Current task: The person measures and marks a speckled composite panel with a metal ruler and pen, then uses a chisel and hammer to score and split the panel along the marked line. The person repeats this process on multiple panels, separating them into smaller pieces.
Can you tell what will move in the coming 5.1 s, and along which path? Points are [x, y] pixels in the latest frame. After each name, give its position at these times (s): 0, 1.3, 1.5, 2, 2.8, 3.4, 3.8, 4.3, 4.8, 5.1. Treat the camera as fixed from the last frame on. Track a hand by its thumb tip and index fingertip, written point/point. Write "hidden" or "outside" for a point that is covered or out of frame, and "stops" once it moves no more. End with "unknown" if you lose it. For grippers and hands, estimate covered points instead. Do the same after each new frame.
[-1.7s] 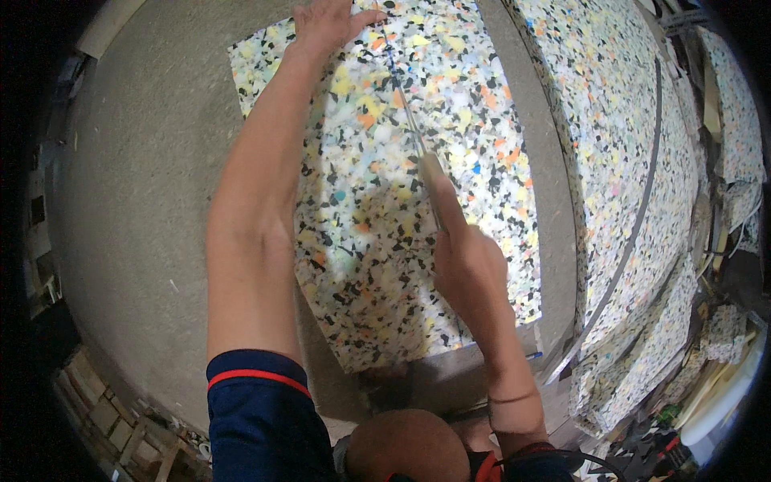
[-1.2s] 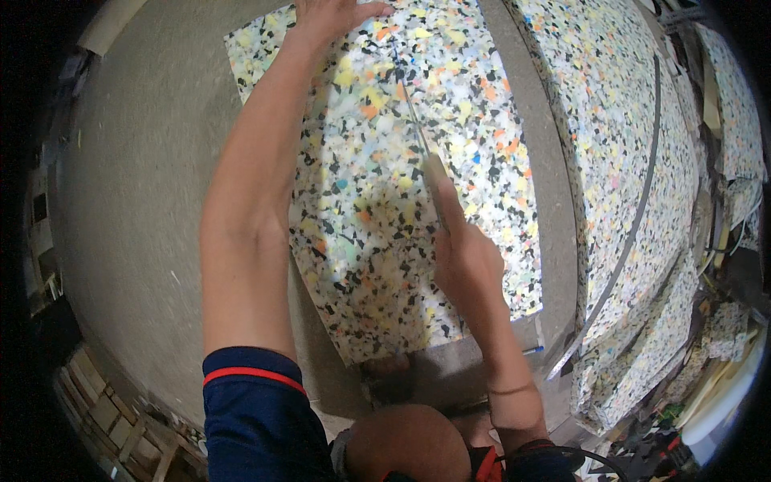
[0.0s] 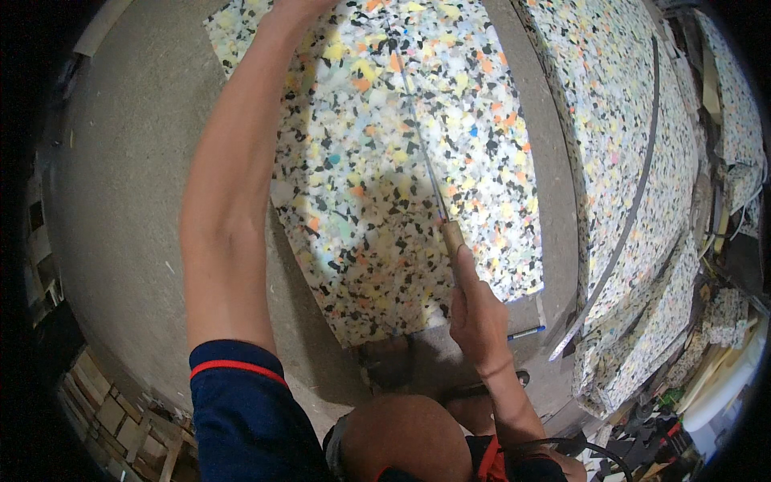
long knife with wooden handle: [446, 217] [442, 188] [450, 233] [447, 213] [450, 287] [448, 312] [453, 309] [450, 278] [449, 298] [452, 320]
speckled foam strip: [343, 151] [345, 156] [340, 154] [339, 157] [320, 157] [314, 145] [364, 199] [373, 198] [366, 205] [364, 201]
left hand: outside [263, 93]/[246, 90] [264, 94]/[240, 94] [259, 88]/[244, 78] [250, 88]/[236, 78] [247, 89]/[233, 78] [426, 188]/[441, 144] [414, 199]/[425, 160] [413, 202]/[415, 162] [416, 198]/[417, 159]
right hand: [462, 290]/[463, 246] [456, 261]/[462, 212] [462, 301]/[467, 259] [453, 281]/[463, 237] [457, 347]/[467, 314] [455, 369]/[464, 340] [458, 367]/[467, 338] [451, 338]/[464, 307] [457, 358]/[463, 329] [458, 374]/[464, 347]

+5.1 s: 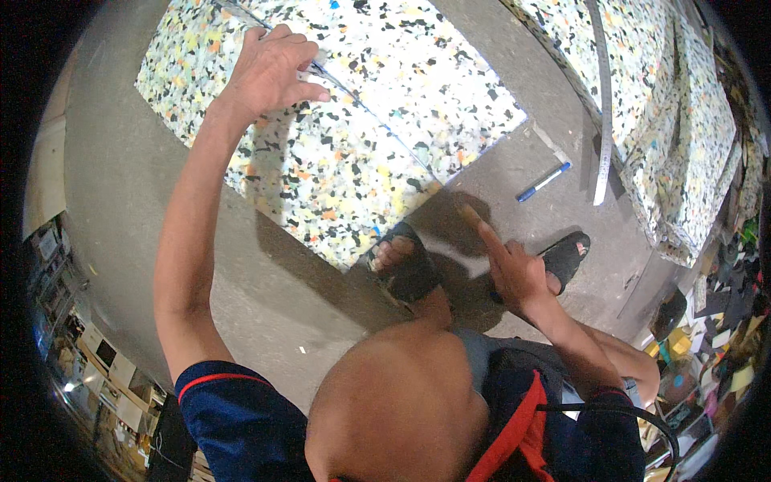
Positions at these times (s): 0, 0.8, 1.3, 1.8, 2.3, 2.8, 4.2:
long knife with wooden handle: [455, 200] [472, 217] [482, 228] [462, 201] [481, 218] [521, 229] [466, 5]
speckled foam strip: [277, 133] [278, 137] [287, 136] [288, 135] [287, 140] [248, 158] [143, 19]
speckled foam strip: [395, 58] [395, 58] [395, 58] [395, 58] [395, 58] [395, 58] [705, 74]
left hand: [322, 99]/[299, 68] [318, 108]/[303, 67] [317, 105]/[296, 71] [309, 106]/[286, 73] [306, 111]/[279, 75] [287, 119]/[245, 121] [563, 1]/outside
right hand: [495, 258]/[482, 224] [507, 273]/[498, 238] [515, 279]/[504, 249] [503, 272]/[494, 227] [515, 271]/[502, 232] [581, 272]/[584, 255] [720, 161]/[724, 176]

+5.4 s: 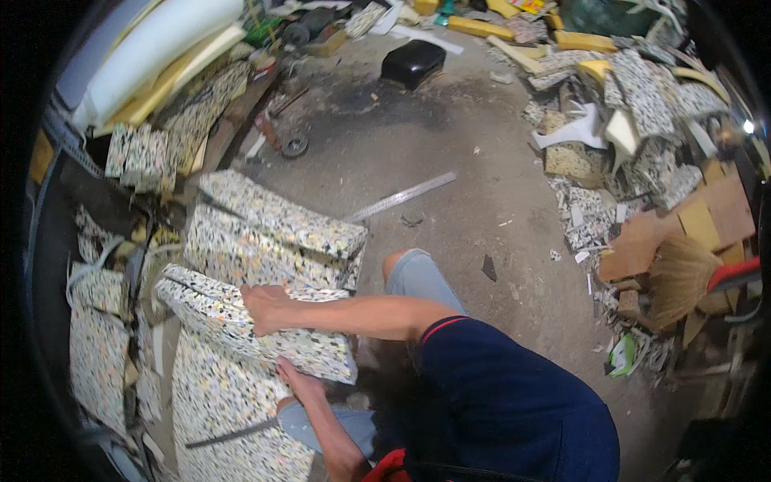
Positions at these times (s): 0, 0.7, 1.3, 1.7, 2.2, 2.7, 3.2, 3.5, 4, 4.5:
speckled foam strip: [253, 319] [501, 76] [482, 109] stops
speckled foam strip: [265, 255] [265, 255] [233, 270] [238, 289] [241, 285] [271, 269] [525, 67] [512, 126] stops
speckled foam strip: [283, 213] [283, 213] [267, 208] [239, 201] [244, 269] [278, 262] [529, 67] [512, 126] stops
speckled foam strip: hidden hidden hidden [263, 247] [263, 247] [263, 247] [263, 247] [263, 247] [250, 262] [284, 304]
speckled foam strip: hidden hidden hidden hidden hidden hidden [260, 305] [260, 305] [242, 317] [256, 327]
left hand: [276, 358]/[278, 349] [330, 304]/[287, 290] [338, 298]/[301, 287] [279, 319]/[282, 323] [273, 310]/[286, 312] [283, 323]/[254, 310] [298, 285]/[284, 275] [327, 331]/[291, 336] [319, 329]/[291, 334] [271, 334]/[276, 336]
right hand: [262, 328]/[254, 291] [562, 113]/[570, 111] [291, 254]/[307, 214] [286, 218]/[285, 204] [263, 280]/[275, 244] [302, 271]/[299, 234] [562, 104]/[568, 104] [376, 208]/[378, 188] [280, 262]/[293, 233] [305, 300]/[310, 298]

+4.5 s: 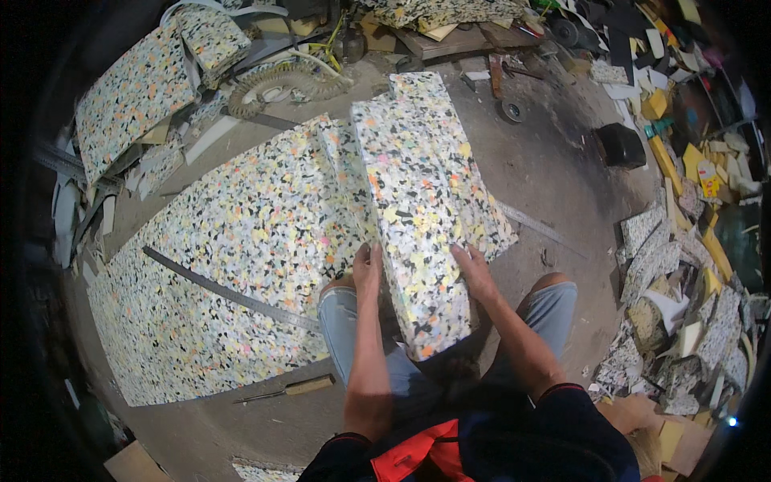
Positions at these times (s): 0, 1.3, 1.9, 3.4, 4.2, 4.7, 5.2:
speckled foam strip: [416, 229] [690, 238] [677, 264] stops
speckled foam strip: [385, 229] [676, 231] [652, 268] [652, 268] hidden hidden hidden
speckled foam strip: [455, 157] [455, 157] [455, 157] [600, 168] [680, 296] stops
left hand: [375, 242]/[365, 243] [394, 246]/[375, 226] [366, 300]/[347, 285] [346, 288]/[328, 277] [315, 366]/[298, 361] [329, 398]/[323, 402] [337, 448]/[325, 463]
right hand: [451, 249]/[445, 247] [704, 270]/[710, 277] [490, 213]/[508, 198] [603, 222]/[615, 218] [594, 263]/[600, 251] [449, 267]/[448, 252] [349, 304]/[349, 287]

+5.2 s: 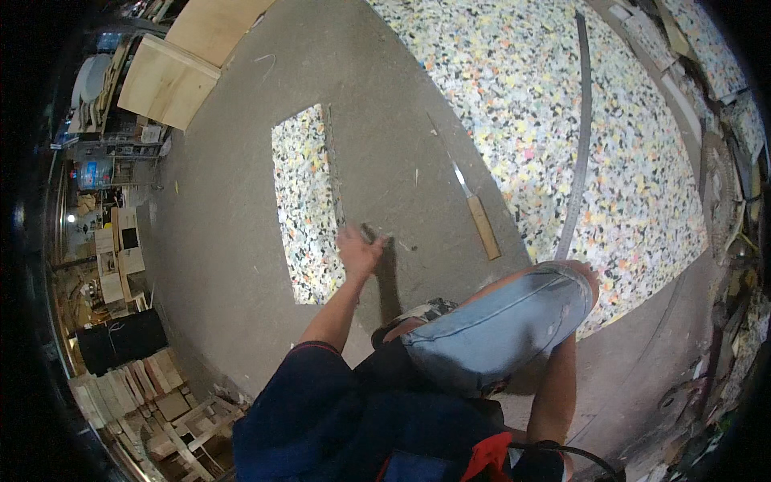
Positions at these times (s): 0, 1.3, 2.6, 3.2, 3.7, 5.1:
long knife with wooden handle: [472, 202] [472, 202] [472, 202] [472, 202] [472, 202] [621, 348]
metal ruler: [584, 139] [584, 139] [584, 139] [584, 139] [603, 194] [588, 167]
large speckled foam sheet: [566, 139] [566, 139] [566, 139] [566, 139] [566, 139] [535, 121]
speckled foam strip: [307, 205] [678, 65] hidden hidden hidden hidden
left hand: [381, 242]/[353, 225] [511, 166]/[535, 131] [476, 206]/[471, 181] [404, 241]/[397, 226] [396, 257]/[386, 254] [423, 104]/[426, 112]
right hand: [573, 270]/[585, 268] [619, 179]/[650, 183] unknown

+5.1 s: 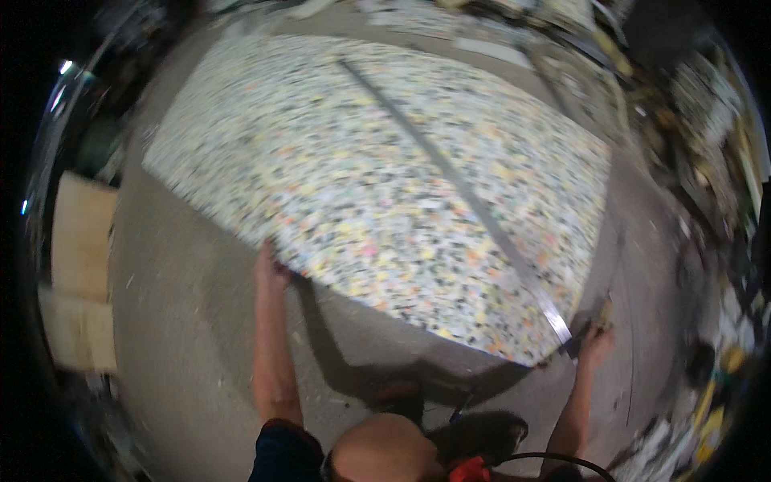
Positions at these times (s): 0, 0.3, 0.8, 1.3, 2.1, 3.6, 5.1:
metal ruler: [458, 187] [452, 174] [453, 190] [448, 209] [409, 250] [455, 137] [449, 131]
blue and white pen: [459, 410] [459, 410] [459, 410] [459, 410] [457, 371] [544, 161] [560, 165]
large speckled foam sheet: [385, 181] [365, 194] [384, 195] [426, 200] stops
left hand: [276, 234]/[287, 237] [259, 232]/[261, 231] [293, 262]/[297, 266] [310, 247]/[277, 223] [378, 251]/[381, 232] [428, 123]/[432, 110] [496, 154]/[491, 136]
right hand: [597, 326]/[613, 322] [531, 307]/[552, 293] [540, 314]/[560, 298] [524, 316]/[546, 310] [440, 380]/[456, 367] [534, 165]/[561, 156] [548, 167]/[562, 161]

